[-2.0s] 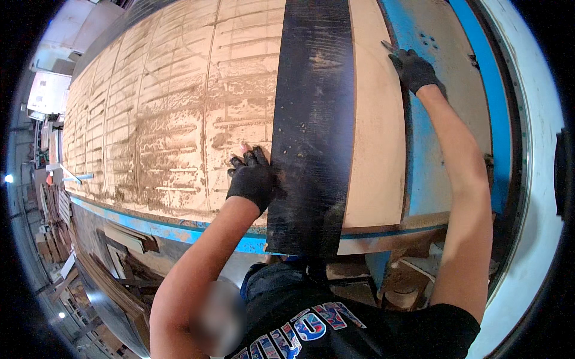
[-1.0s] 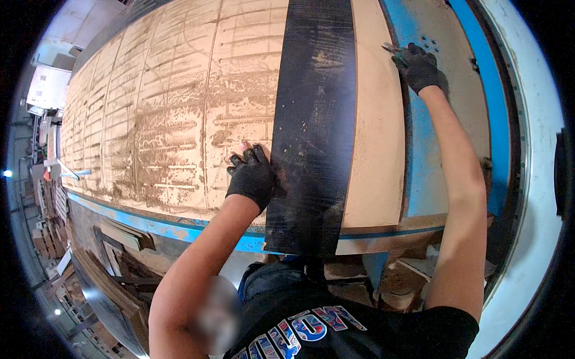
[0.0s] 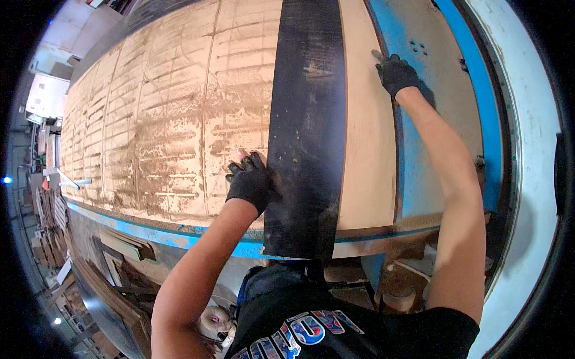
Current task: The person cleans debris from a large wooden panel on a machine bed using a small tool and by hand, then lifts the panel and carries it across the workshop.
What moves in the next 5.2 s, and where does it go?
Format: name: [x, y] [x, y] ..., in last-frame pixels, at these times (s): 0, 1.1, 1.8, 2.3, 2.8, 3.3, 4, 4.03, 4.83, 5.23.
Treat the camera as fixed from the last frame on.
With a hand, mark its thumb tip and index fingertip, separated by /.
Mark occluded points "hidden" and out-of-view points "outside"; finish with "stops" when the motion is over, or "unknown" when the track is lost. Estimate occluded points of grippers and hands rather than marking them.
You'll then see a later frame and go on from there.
green-handled scissors: [381, 59] [377, 160] hidden hidden [158, 267] [142, 263] [185, 279] [187, 280] [338, 276] [408, 213]
left hand: [280, 189]/[252, 154] [303, 185]/[279, 142] [185, 211]/[174, 204] [228, 300]/[232, 299] [231, 300]/[236, 300] [227, 303]/[237, 303] [225, 291]/[228, 290] [224, 289]/[227, 289] [221, 202]/[218, 198] [280, 124]/[275, 104]
right hand: [380, 66]/[374, 50] [379, 169]/[373, 158] [217, 208]/[227, 209] [183, 235]/[185, 232] [162, 273]/[163, 264] [143, 263]/[149, 261] [187, 285]/[188, 279] [191, 286]/[192, 279] [355, 275]/[339, 284] [406, 221]/[403, 218]

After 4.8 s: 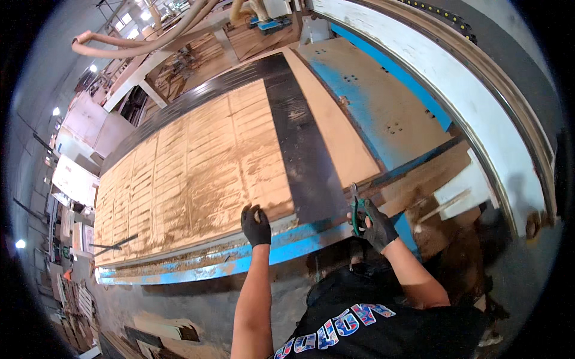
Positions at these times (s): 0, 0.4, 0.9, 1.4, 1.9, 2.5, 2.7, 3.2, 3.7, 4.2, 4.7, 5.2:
green-handled scissors: [357, 207] [385, 156] [341, 107] [331, 95] [328, 95] [328, 97] [332, 99] [331, 96] [325, 101] [331, 96] stops
left hand: [260, 210]/[257, 207] [286, 151]/[279, 141] [277, 143]/[260, 133] stops
right hand: [368, 199]/[363, 216] [385, 160]/[385, 162] [344, 111]/[348, 109] [333, 98]/[338, 93] [331, 99]/[337, 97] [331, 102]/[338, 98] [334, 102]/[341, 101] [331, 98]/[338, 98] stops

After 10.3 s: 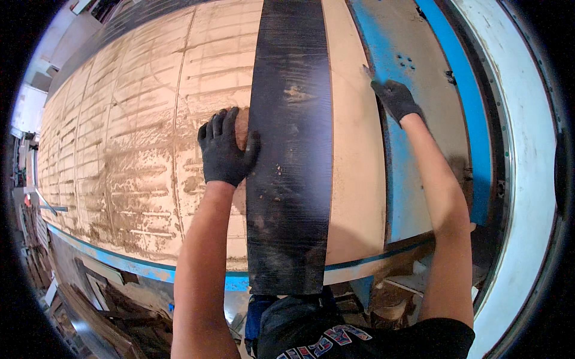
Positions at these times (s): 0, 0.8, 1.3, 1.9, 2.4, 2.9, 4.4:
right hand: [371, 84]/[382, 92] [373, 92]/[380, 87] [370, 91]/[377, 88] [372, 92]/[381, 90] [371, 86]/[380, 79] [373, 86]/[380, 77] [364, 89]/[370, 87]

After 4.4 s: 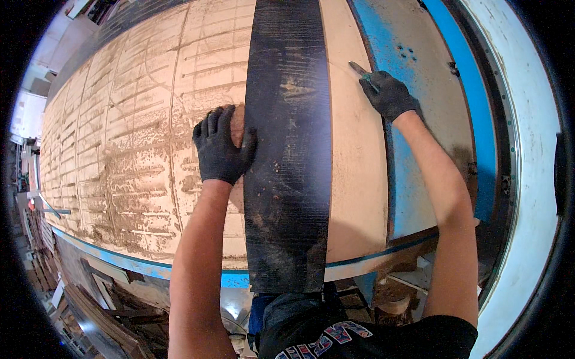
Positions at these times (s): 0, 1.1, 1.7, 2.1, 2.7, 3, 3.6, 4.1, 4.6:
green-handled scissors: [365, 75] [367, 79] [368, 75] [393, 70] [388, 61] [374, 66] [384, 59] [387, 50] [373, 68]
right hand: [365, 81]/[371, 79] [370, 87]/[377, 84] [369, 79]/[381, 88] [390, 69]/[395, 81] [386, 63]/[396, 78] [376, 67]/[386, 80] [381, 66]/[384, 84] [389, 56]/[386, 73] [378, 65]/[389, 79]

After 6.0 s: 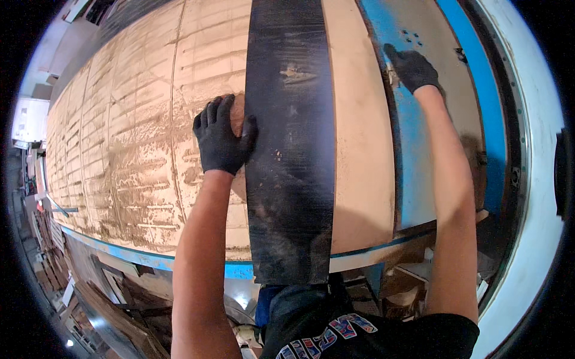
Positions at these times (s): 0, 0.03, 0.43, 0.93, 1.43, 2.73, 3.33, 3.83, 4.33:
green-handled scissors: [387, 48] [388, 45] [375, 50] [377, 44] [384, 56] [375, 57] [391, 56] [391, 43] [377, 49]
right hand: [383, 49]/[398, 68] [384, 46]/[399, 66] [380, 48]/[394, 71] [379, 46]/[395, 56] [385, 61]/[401, 50] [373, 58]/[388, 61] [387, 57]/[400, 59] [395, 49]/[399, 51] [382, 52]/[392, 60]

